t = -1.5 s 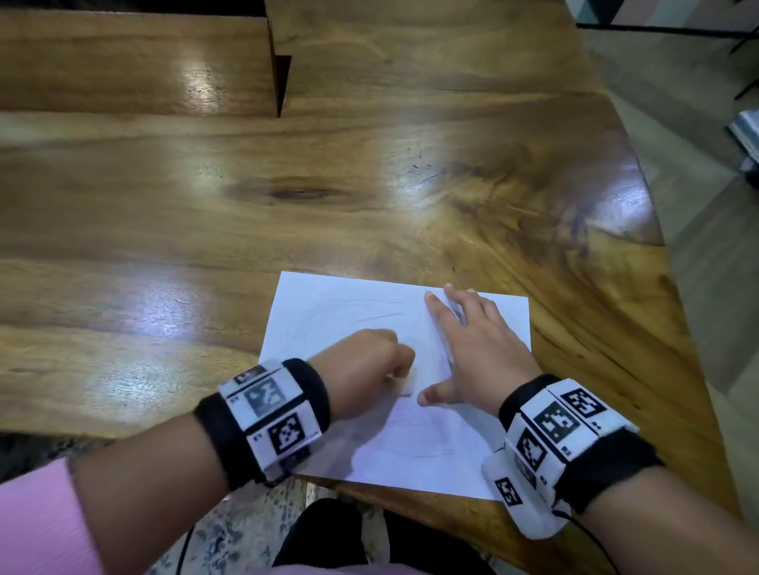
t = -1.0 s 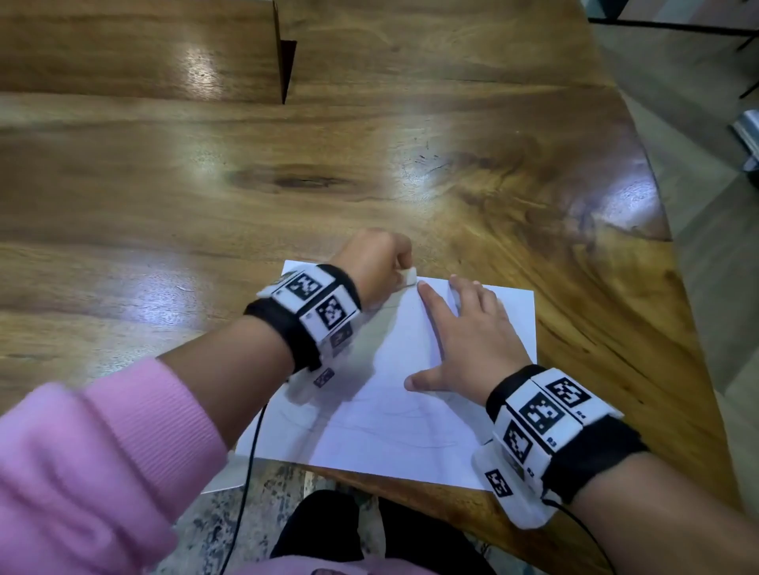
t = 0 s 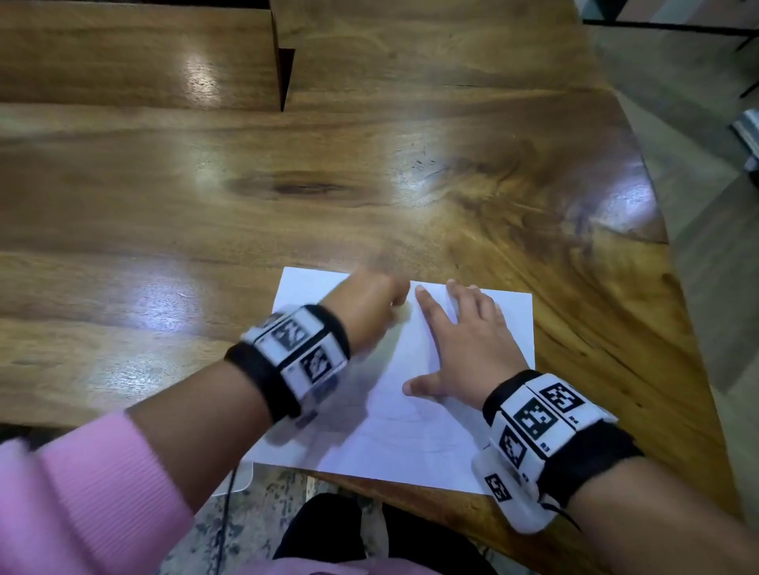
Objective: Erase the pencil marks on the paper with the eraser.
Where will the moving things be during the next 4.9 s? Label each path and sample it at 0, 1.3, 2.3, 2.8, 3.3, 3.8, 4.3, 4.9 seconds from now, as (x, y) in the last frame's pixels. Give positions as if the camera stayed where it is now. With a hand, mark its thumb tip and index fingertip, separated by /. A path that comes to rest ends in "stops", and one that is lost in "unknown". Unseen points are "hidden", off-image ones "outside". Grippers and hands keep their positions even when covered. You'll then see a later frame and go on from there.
small white eraser: (401, 312) (399, 334) (376, 337) (375, 338) (377, 337) (379, 317) (384, 294) (390, 345)
left hand: (396, 306)/(394, 304) (397, 327)/(395, 328) (375, 334)/(374, 329) (380, 333)/(375, 335) (378, 328)/(378, 325) (381, 313)/(377, 309) (381, 289)/(385, 282) (389, 339)/(384, 344)
right hand: (398, 384)/(420, 280) (398, 389)/(420, 281) (383, 388)/(403, 281) stops

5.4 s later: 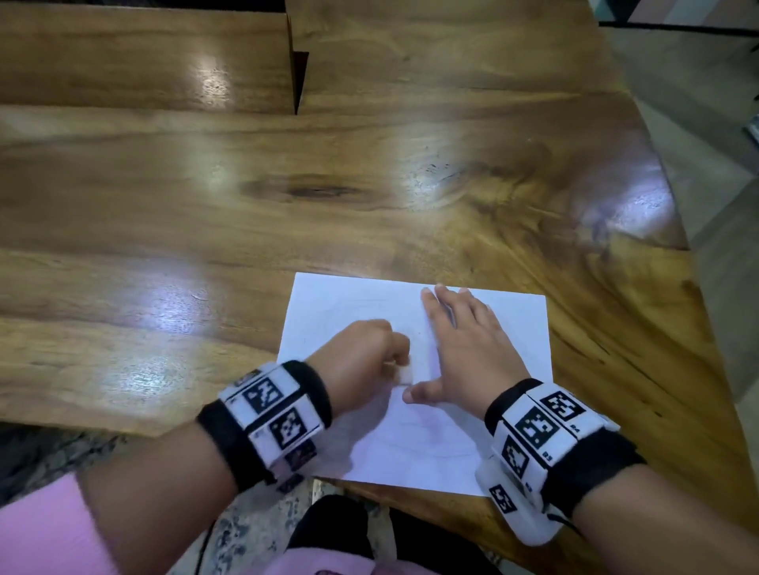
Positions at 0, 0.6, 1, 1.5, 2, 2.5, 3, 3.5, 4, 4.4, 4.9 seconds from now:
small white eraser: (402, 375) (393, 288) (392, 296) (381, 315) (383, 308) (384, 295) (378, 302) (376, 292) (352, 345) (356, 344) (347, 326)
left hand: (401, 364)/(404, 363) (393, 286)/(393, 282) (388, 291)/(392, 284) (375, 309)/(379, 300) (383, 308)/(381, 300) (379, 290)/(383, 284) (370, 296)/(374, 291) (369, 289)/(371, 287) (353, 339)/(348, 339) (351, 339)/(352, 338) (352, 322)/(349, 312)
right hand: (395, 389)/(426, 280) (396, 392)/(414, 284) (396, 392)/(413, 284) (378, 398)/(406, 283) (377, 396)/(405, 282) (378, 396)/(404, 284) (377, 397)/(393, 286) (379, 398)/(394, 282) (379, 396)/(394, 281) (379, 398)/(394, 285) (386, 394)/(395, 283)

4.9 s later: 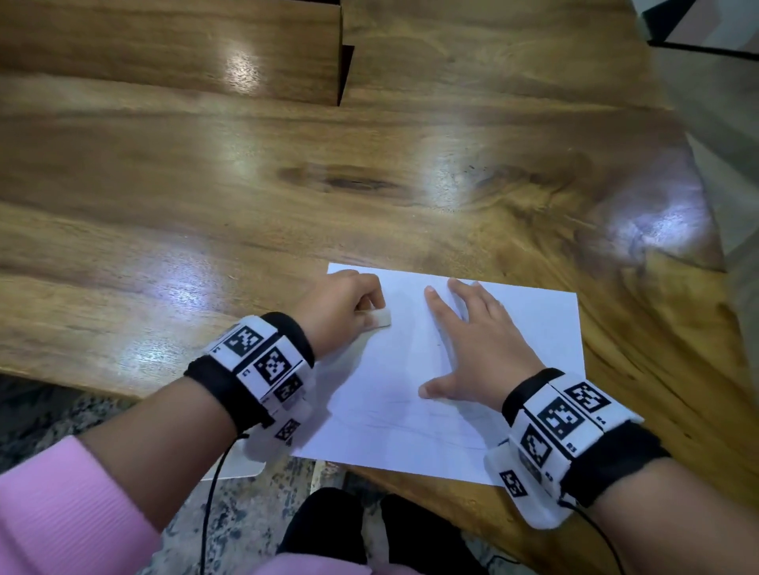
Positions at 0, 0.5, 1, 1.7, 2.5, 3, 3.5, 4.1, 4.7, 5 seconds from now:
small white eraser: (378, 318) (399, 395) (427, 328) (385, 393) (362, 398) (362, 407) (375, 404) (418, 352) (392, 421) (413, 394)
white sheet of paper with pencil marks: (442, 371) (454, 343) (453, 337) stops
left hand: (384, 314)/(382, 305) (407, 393)/(397, 384) (432, 323)/(430, 312) (401, 397)/(377, 393) (372, 398)/(356, 391) (364, 407)/(360, 398) (392, 405)/(367, 400) (430, 350)/(414, 348) (391, 418)/(383, 419) (424, 391)/(403, 392)
right hand: (412, 388)/(429, 280) (464, 350)/(425, 276) (450, 342)/(444, 264) (436, 344)/(443, 265) stops

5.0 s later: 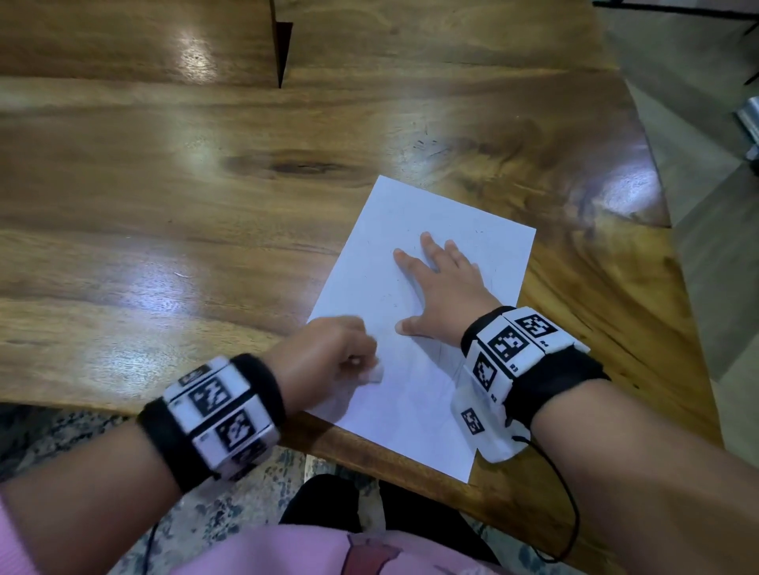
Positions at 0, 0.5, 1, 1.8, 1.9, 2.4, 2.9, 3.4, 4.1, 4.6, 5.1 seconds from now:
small white eraser: (370, 373) (376, 320) (376, 320) (385, 371) (398, 327) (399, 320) (400, 352) (390, 384) (410, 349) (385, 379) (371, 372)
white sheet of paper with pencil marks: (407, 313) (407, 287) stops
left hand: (381, 370)/(359, 373) (377, 317)/(377, 308) (384, 325)/(373, 317) (389, 363)/(379, 363) (401, 325)/(398, 321) (405, 316)/(395, 315) (396, 345)/(392, 350) (387, 377)/(385, 385) (405, 339)/(405, 341) (379, 371)/(375, 375) (372, 365)/(368, 365)
right hand: (394, 322)/(396, 244) (395, 294)/(401, 221) (395, 292)/(400, 220) (408, 283)/(400, 222) stops

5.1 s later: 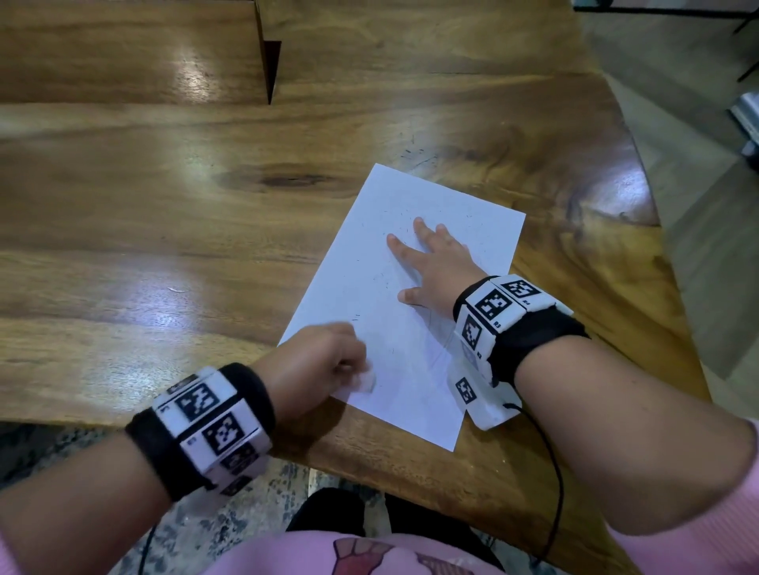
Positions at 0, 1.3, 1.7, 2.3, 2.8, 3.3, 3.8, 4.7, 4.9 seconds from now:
small white eraser: (363, 381) (382, 339) (342, 360) (409, 241) (418, 239) (427, 252) (423, 286) (419, 314) (421, 307)
white sheet of paper with pencil marks: (397, 294) (389, 320) (363, 351) (351, 350) stops
left hand: (364, 373)/(360, 373) (380, 335)/(384, 329) (346, 362)/(335, 360) (409, 240)/(410, 233) (420, 238)/(417, 235) (426, 250)/(425, 244) (425, 284)/(422, 276) (417, 308)/(417, 304) (420, 297)/(421, 290)
right hand: (399, 291)/(390, 230) (395, 304)/(378, 248) (428, 325)/(437, 242) (409, 334)/(442, 240) (409, 332)/(444, 240) (409, 343)/(452, 240) (409, 352)/(454, 243) (407, 352)/(448, 243) (406, 376)/(441, 252)

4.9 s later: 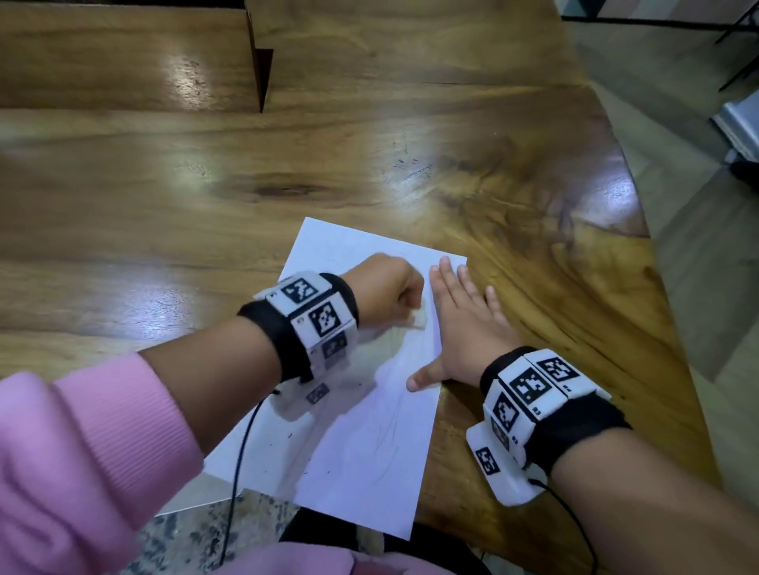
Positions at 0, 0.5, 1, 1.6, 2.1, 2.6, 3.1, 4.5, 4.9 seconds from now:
small white eraser: (415, 319) (413, 333) (413, 282) (389, 353) (382, 324) (383, 297) (411, 294) (407, 322) (416, 312)
white sheet of paper with pencil marks: (345, 364) (345, 364) (345, 364) (345, 364) (345, 364) (345, 364) (345, 364) (345, 364) (351, 338)
left hand: (414, 309)/(415, 302) (410, 326)/(411, 323) (413, 277)/(412, 276) (387, 353)/(381, 353) (380, 318)/(378, 315) (384, 299)/(377, 294) (410, 290)/(407, 283) (402, 317)/(400, 316) (415, 304)/(414, 298)

